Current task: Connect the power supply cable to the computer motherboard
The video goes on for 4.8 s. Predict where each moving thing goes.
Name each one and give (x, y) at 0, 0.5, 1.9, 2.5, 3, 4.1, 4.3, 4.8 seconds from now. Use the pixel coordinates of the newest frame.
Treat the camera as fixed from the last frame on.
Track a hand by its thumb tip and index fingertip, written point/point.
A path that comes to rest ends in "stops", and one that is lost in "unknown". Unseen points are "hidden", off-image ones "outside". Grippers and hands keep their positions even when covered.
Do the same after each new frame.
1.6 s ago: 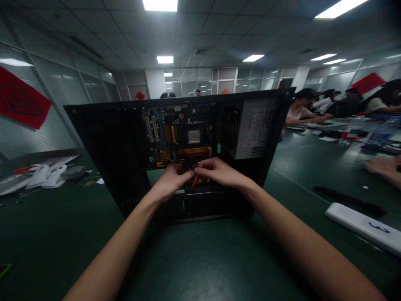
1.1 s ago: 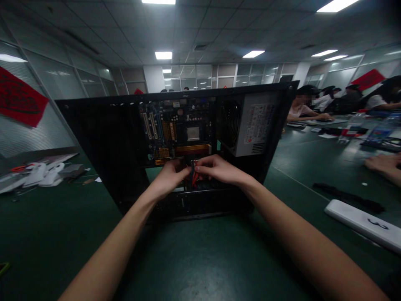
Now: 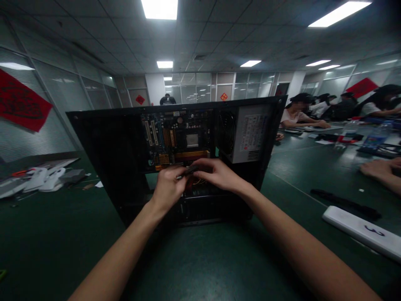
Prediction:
multicolored power supply cable bundle: (192, 178) (195, 178) (199, 171) (196, 171) (197, 176) (195, 175) stops
left hand: (191, 174)/(194, 175) (201, 182)/(201, 192) (203, 185)/(207, 183) (195, 179)/(198, 184) (195, 176)/(198, 185) (197, 174)/(196, 188) stops
right hand: (194, 173)/(190, 169) (193, 171)/(195, 173) (198, 154)/(199, 162) (201, 156)/(197, 158) (200, 155)/(202, 166) (196, 168)/(196, 169) stops

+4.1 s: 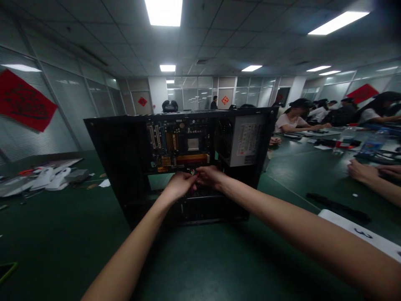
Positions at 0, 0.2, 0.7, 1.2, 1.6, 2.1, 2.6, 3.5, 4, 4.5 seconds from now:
left hand: (197, 176)/(196, 190) (196, 178)/(193, 192) (195, 178)/(193, 190) (195, 176)/(194, 188) (195, 180)/(195, 190) (194, 179)/(194, 190) (191, 180)/(191, 185) (204, 190)/(197, 195) (205, 195)/(198, 200) (205, 197)/(198, 200)
right hand: (196, 170)/(196, 172) (194, 171)/(194, 174) (195, 171)/(195, 174) (194, 170)/(194, 173) (197, 170)/(195, 176) (202, 173)/(199, 176) (202, 173)/(200, 175) (225, 196)/(221, 194) unknown

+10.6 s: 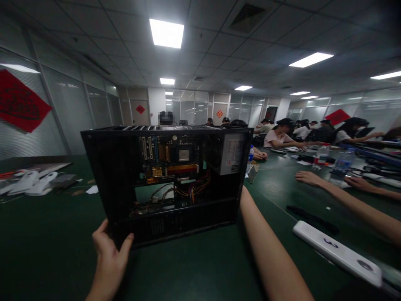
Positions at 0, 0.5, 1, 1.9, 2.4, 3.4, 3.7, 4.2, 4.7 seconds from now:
multicolored power supply cable bundle: (190, 190) (190, 190) (190, 190) (190, 190) (190, 190) (181, 195) (185, 195) (186, 193) (177, 186)

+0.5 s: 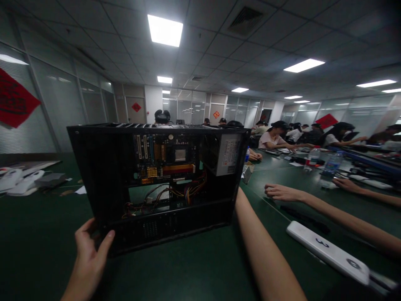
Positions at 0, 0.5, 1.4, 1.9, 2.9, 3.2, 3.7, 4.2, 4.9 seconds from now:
multicolored power supply cable bundle: (187, 189) (187, 189) (185, 191) (185, 191) (177, 196) (181, 196) (181, 194) (173, 187) (169, 175)
right hand: (270, 171)/(266, 181) (302, 128)/(291, 132) (191, 209)/(190, 206) (187, 206)/(190, 204) (177, 199)/(181, 198) (186, 215)/(191, 210) (184, 215)/(189, 205) (172, 212)/(182, 204) (172, 187)/(180, 189)

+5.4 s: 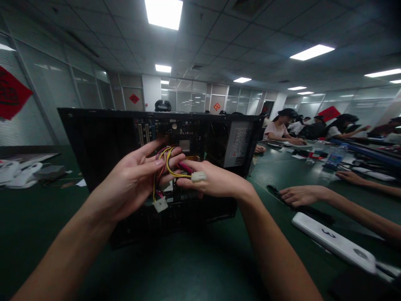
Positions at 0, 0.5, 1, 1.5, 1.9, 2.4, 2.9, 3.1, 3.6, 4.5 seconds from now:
multicolored power supply cable bundle: (173, 166) (178, 180) (204, 186) (195, 186) (179, 171) (190, 178) (185, 187) (181, 184) (184, 159) (192, 190)
left hand: (169, 164)/(171, 141) (184, 173)/(179, 143) (178, 197)/(194, 169) (166, 161)/(166, 154) (148, 158)/(154, 139) (170, 175)/(174, 150) (168, 173)/(171, 179) (164, 163)/(167, 174) (135, 145)/(137, 129) (150, 154)/(146, 149)
right hand: (175, 184)/(174, 178) (175, 216)/(173, 180) (250, 122)/(228, 141) (240, 119)/(220, 130) (156, 199)/(155, 193) (150, 192)/(150, 197) (206, 132)/(191, 138) (205, 130)/(191, 136) (180, 152)/(175, 148) (193, 193)/(195, 183)

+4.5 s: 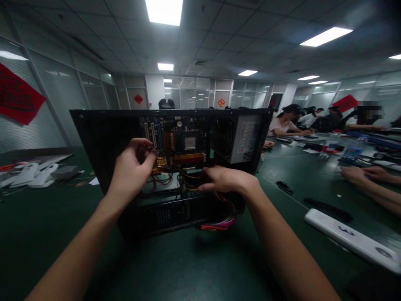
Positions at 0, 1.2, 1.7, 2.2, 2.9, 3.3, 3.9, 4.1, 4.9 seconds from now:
multicolored power supply cable bundle: (199, 186) (213, 151) (213, 151) (209, 150) (189, 161) (195, 167) (193, 172) (196, 172) (195, 183)
left hand: (157, 151)/(153, 146) (196, 185)/(202, 178) (190, 166)/(195, 161) (185, 189)/(190, 189) (193, 159)/(198, 163) (198, 169)/(201, 176) (198, 180)/(198, 190) (195, 179)/(194, 190) (190, 187)/(185, 200)
right hand: (200, 189)/(202, 179) (203, 148)/(200, 149) (203, 153)/(199, 149) (200, 146)/(195, 146) (188, 152)/(183, 161) (196, 153)/(193, 154) (189, 163)/(192, 159) (188, 162)/(190, 153) (183, 177)/(178, 155)

